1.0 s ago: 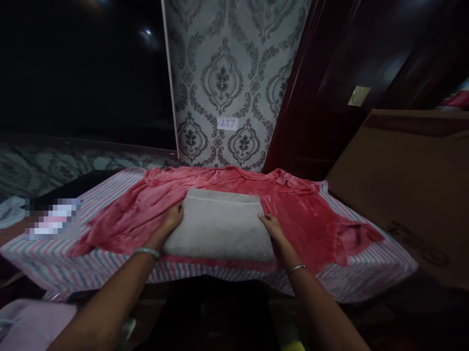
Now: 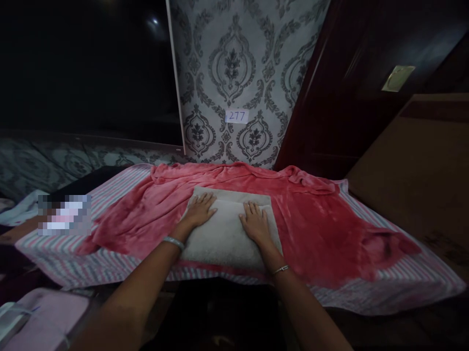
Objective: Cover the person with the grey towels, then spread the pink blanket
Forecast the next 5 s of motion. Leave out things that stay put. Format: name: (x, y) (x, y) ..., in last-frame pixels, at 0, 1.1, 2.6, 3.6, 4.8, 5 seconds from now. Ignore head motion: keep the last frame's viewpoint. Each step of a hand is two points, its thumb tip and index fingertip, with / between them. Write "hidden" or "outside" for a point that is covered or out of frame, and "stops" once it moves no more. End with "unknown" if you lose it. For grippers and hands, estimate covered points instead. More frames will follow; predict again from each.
folded grey towel: (229, 226) (229, 226) (226, 224) (233, 217) stops
left hand: (216, 209)/(216, 198) (211, 203)/(208, 192) (177, 231)/(188, 221) (215, 190)/(215, 183) (212, 196)/(208, 189) (210, 196)/(208, 190)
right hand: (242, 215)/(244, 204) (260, 217)/(263, 207) (274, 243)/(265, 230) (261, 195)/(267, 189) (255, 200)/(257, 194) (256, 201)/(258, 195)

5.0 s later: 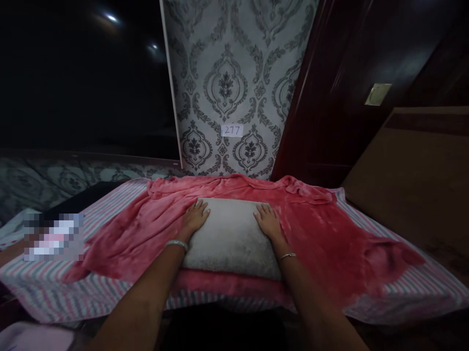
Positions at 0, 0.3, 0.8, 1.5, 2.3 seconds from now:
left hand: (208, 210)/(206, 203) (214, 214)/(211, 208) (229, 252)/(226, 233) (210, 244)/(210, 233) (236, 259)/(236, 243)
right hand: (255, 214)/(257, 208) (256, 215)/(260, 208) (242, 245)/(244, 230) (244, 245)/(243, 233) (255, 247)/(255, 232)

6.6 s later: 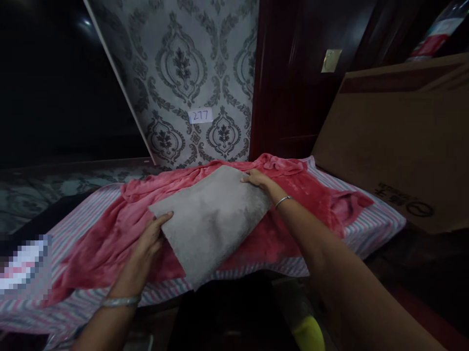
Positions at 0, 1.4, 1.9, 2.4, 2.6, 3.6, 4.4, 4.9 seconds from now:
folded grey towel: (213, 217) (225, 223) (226, 220) (224, 224) (223, 224) (229, 225) stops
left hand: (174, 215)/(173, 212) (188, 226)/(182, 230) unknown

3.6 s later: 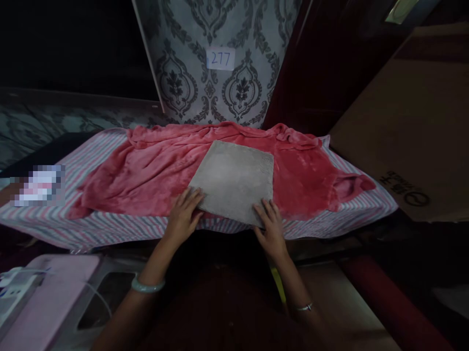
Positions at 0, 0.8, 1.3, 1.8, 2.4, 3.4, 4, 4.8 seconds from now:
left hand: (202, 211)/(205, 196) (205, 203)/(208, 204) (211, 210)/(209, 201) (219, 209)/(212, 198) (201, 205)/(211, 199) (185, 200)/(197, 186) (185, 199)/(201, 190) (184, 199)/(200, 190)
right hand: (256, 224)/(252, 207) (256, 224)/(247, 211) (260, 215)/(252, 208) (260, 210)/(255, 205) (250, 223)/(250, 207) (265, 228)/(265, 201) (265, 231)/(257, 207) (267, 232)/(256, 207)

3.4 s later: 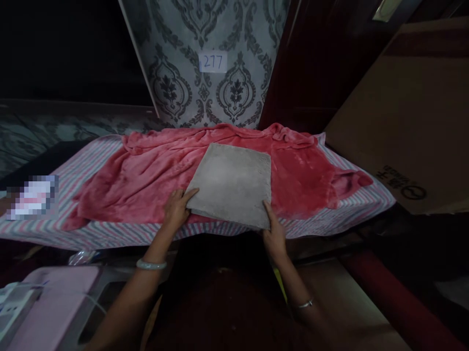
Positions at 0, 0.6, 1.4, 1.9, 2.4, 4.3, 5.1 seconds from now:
folded grey towel: (233, 184) (232, 184) (232, 184) (231, 183) (231, 184) (229, 190) (223, 168)
right hand: (265, 230)/(264, 202) (265, 232)/(256, 208) (267, 233)/(256, 209) (268, 233)/(255, 212) (267, 233)/(255, 214) (254, 161)/(251, 160) (252, 164)/(249, 166)

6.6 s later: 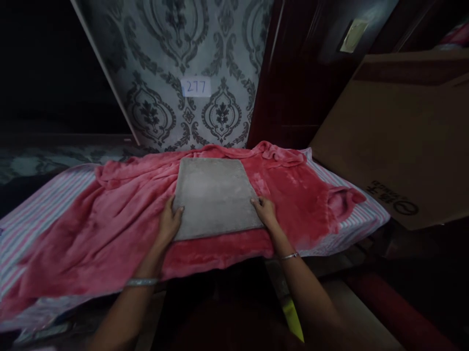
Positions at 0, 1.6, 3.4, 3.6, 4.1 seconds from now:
folded grey towel: (215, 197) (209, 214) stops
left hand: (182, 207)/(176, 196) (173, 190)/(172, 191) unknown
right hand: (252, 200)/(253, 205) (239, 185)/(239, 189) (235, 174)/(236, 175) (235, 174)/(236, 176) (231, 171)/(233, 163)

